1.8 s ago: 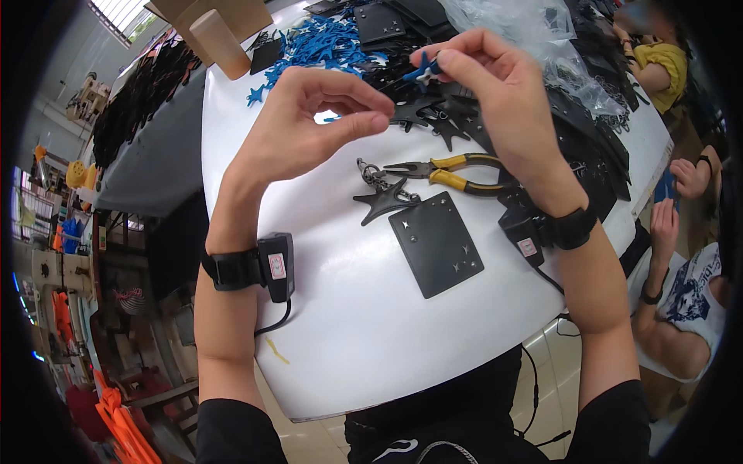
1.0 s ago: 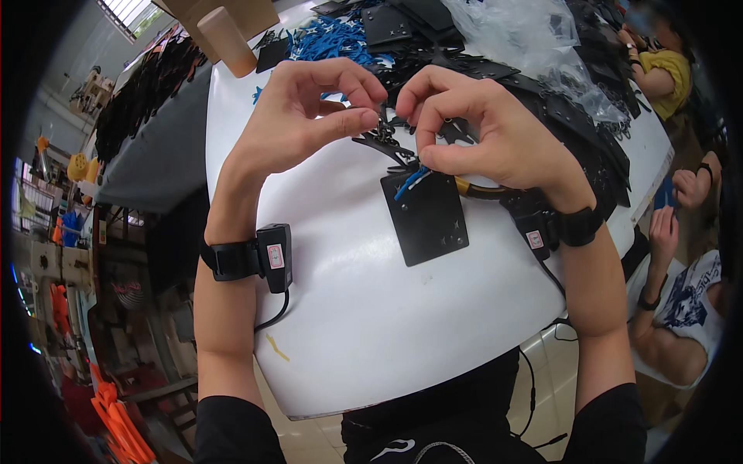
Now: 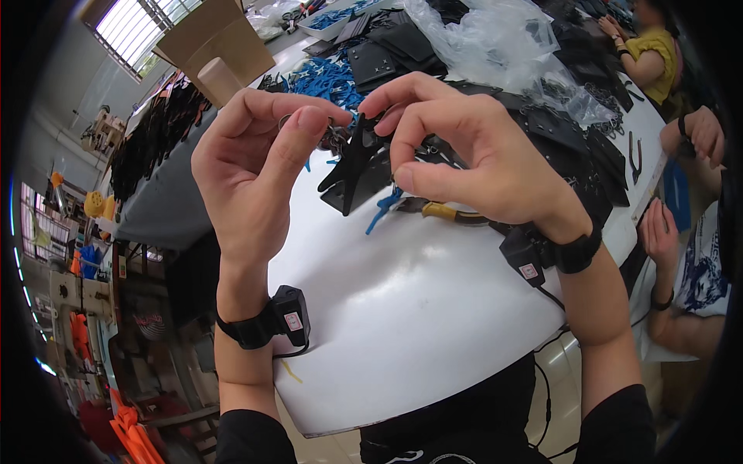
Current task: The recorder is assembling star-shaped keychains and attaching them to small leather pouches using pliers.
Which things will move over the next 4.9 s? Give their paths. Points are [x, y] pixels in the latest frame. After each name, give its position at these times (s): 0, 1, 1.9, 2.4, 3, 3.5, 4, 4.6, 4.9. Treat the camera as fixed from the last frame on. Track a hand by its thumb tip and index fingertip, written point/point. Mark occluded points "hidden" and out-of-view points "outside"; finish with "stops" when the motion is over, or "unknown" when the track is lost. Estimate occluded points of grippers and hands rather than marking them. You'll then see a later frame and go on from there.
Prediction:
blue star charm: [384, 208] [367, 196] [392, 170] [365, 151] [398, 175] [375, 151] [361, 143] [313, 126] [292, 116]
studded black leather pouch with keychain and black star: [366, 180] [422, 214] [411, 212] [411, 212] [408, 219] [404, 212] [392, 209] [356, 182] [335, 151]
yellow-handled pliers: [437, 210] [437, 210] [437, 210] [437, 210] [437, 210] [437, 210] [437, 210] [429, 180] [441, 90]
left hand: [307, 111]/[309, 110] [351, 140]/[342, 141] [368, 135]/[363, 123] [385, 152]/[380, 136] [389, 180]/[401, 158] [392, 158]/[388, 146] [381, 147]/[379, 138] [334, 130]/[335, 109] [316, 116]/[313, 93]
right hand: [403, 188]/[406, 179] [380, 168]/[387, 178] [401, 142]/[408, 146] [398, 138]/[397, 145] [414, 172]/[426, 171] [408, 145]/[415, 158] [413, 134]/[421, 139] [449, 188]/[460, 173] [427, 104]/[435, 134]

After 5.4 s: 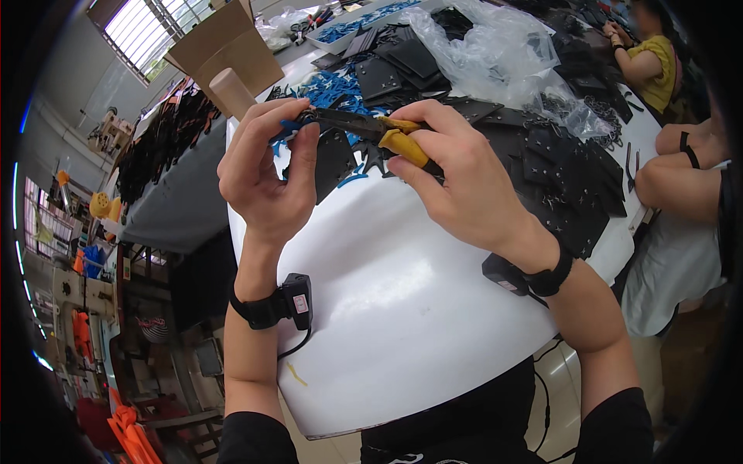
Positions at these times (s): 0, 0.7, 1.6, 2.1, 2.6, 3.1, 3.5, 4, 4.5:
blue star charm: [290, 125] hidden [361, 166] [363, 162] [363, 158] [375, 158] [378, 158] [364, 158] [342, 149]
studded black leather pouch with keychain and black star: [330, 162] [377, 199] [384, 207] [382, 204] [379, 213] [383, 209] [386, 203] [394, 202] [380, 195]
yellow-handled pliers: [392, 135] [416, 126] [416, 123] [413, 129] [412, 129] [412, 125] [416, 123] [415, 122] [423, 107]
left hand: [312, 126]/[306, 103] [361, 156]/[369, 134] [367, 165]/[377, 142] [366, 164]/[377, 138] [367, 160]/[376, 137] [374, 162]/[385, 136] [377, 163]/[386, 137] [379, 165]/[381, 146] [356, 149]/[358, 132]
right hand: [396, 157]/[404, 146] [396, 165]/[401, 147] [391, 172]/[387, 150] [393, 162]/[395, 146] [394, 165]/[396, 148] [397, 164]/[402, 148] [399, 157]/[406, 139] [407, 155]/[401, 140] [406, 137]/[409, 130]

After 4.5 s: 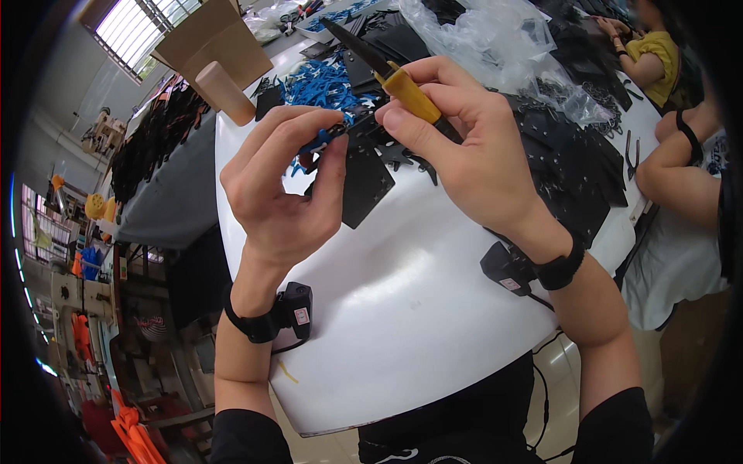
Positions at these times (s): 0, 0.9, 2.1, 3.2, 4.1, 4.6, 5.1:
blue star charm: [320, 138] [288, 126] [317, 150] [311, 147] [318, 153] [328, 161] [315, 154]
studded black leather pouch with keychain and black star: [362, 186] [324, 173] [332, 173] [332, 176] [326, 178] [340, 183] [335, 180]
yellow-handled pliers: [403, 88] [401, 100] [415, 129] [412, 128] [415, 138] stops
left hand: [336, 138]/[337, 119] [306, 123]/[299, 101] [325, 139]/[318, 116] [324, 137]/[316, 111] [327, 141]/[319, 117] [335, 147]/[329, 125] [327, 141]/[318, 116]
right hand: [388, 122]/[393, 115] [420, 120]/[419, 105] [422, 138]/[421, 114] [430, 138]/[415, 111] [422, 149]/[419, 128] [427, 144]/[421, 124] [420, 150]/[419, 131]

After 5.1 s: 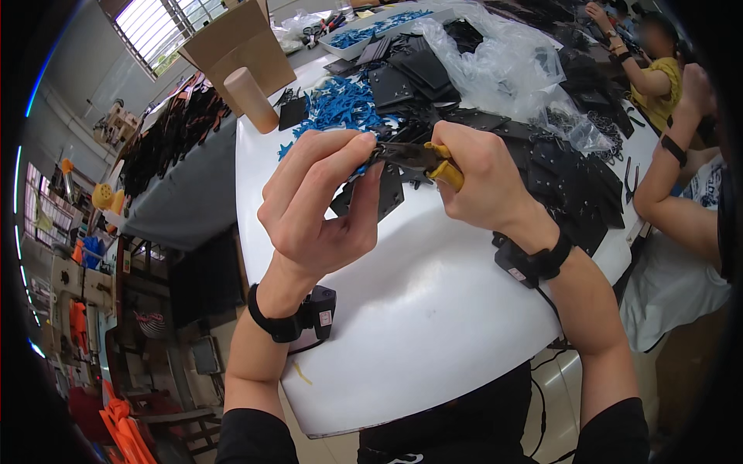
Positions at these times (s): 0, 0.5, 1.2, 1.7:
blue star charm: [360, 169] [361, 170] [356, 156] [352, 128]
studded black leather pouch with keychain and black star: [376, 194] [374, 195] [381, 196] [391, 205]
yellow-handled pliers: [437, 162] [439, 163] [436, 161] [443, 129]
left hand: [368, 159]/[369, 137] [369, 158]/[370, 138] [367, 153]/[366, 132] [362, 128]/[362, 109]
right hand: [441, 172]/[442, 155] [444, 167]/[447, 158] [437, 172]/[438, 156] [431, 163]/[442, 139]

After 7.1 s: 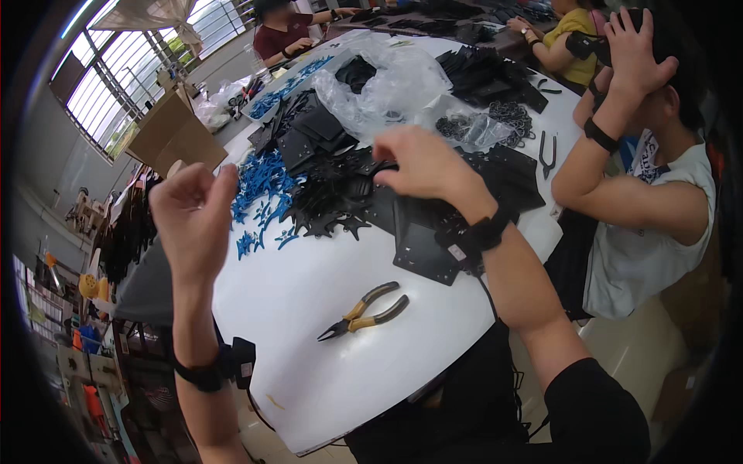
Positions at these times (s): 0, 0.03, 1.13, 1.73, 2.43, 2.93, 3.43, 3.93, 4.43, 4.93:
black leather card pouch with chain clasp: hidden hidden [337, 252] [335, 261] [323, 262] [312, 289] [342, 322] [346, 340] stops
left hand: [223, 171]/[216, 203] [250, 173]/[241, 209] [316, 234]/[316, 224] [277, 224]/[281, 213] [252, 227]/[254, 223] [240, 221]/[250, 220] [306, 251]/[306, 260] [302, 264]/[299, 268] [311, 304]/[312, 292] [302, 284]/[301, 282]
right hand: [387, 197]/[389, 177] [400, 161]/[406, 142] [313, 241]/[307, 218] [321, 281]/[306, 269] [327, 275]/[306, 258] [310, 299]/[317, 296] [341, 337]/[369, 328] [364, 345]/[393, 319] [378, 214]/[392, 206] [465, 128]/[455, 120]

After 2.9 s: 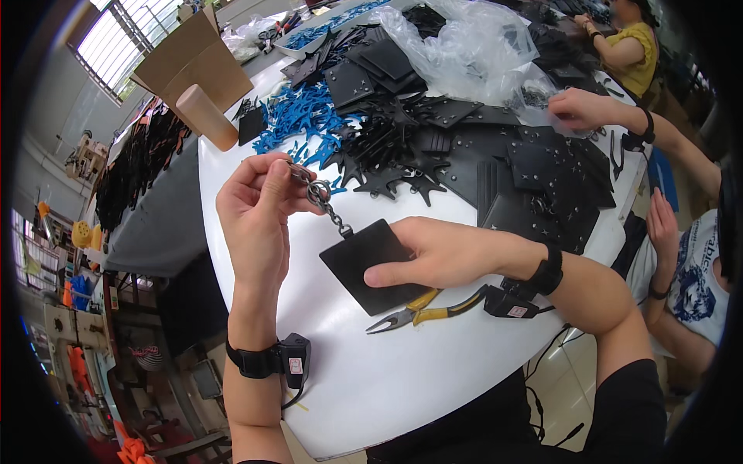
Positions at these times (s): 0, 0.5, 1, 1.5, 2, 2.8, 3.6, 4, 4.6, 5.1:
black leather card pouch with chain clasp: [374, 267] [408, 313] [404, 335] [409, 339] stops
black star charm: hidden hidden hidden hidden [381, 181] [375, 182] [404, 200] [388, 209] [401, 219] [401, 223]
left hand: [279, 159]/[292, 160] [359, 212]/[356, 222] [344, 225]/[340, 230] [354, 280]/[357, 264] [344, 253]/[342, 249] [366, 203]/[368, 170] [381, 211]/[383, 187] [384, 216]/[366, 204] [396, 229]/[387, 200] [385, 241]/[386, 240]
right hand: [367, 279]/[367, 272] [404, 333]/[428, 319] [421, 340]/[456, 310] [462, 179]/[477, 173] [542, 106]/[531, 95] [533, 108]/[530, 105] [512, 63]/[510, 56] [421, 197]/[413, 194] [428, 199]/[421, 197] [426, 212]/[417, 205]

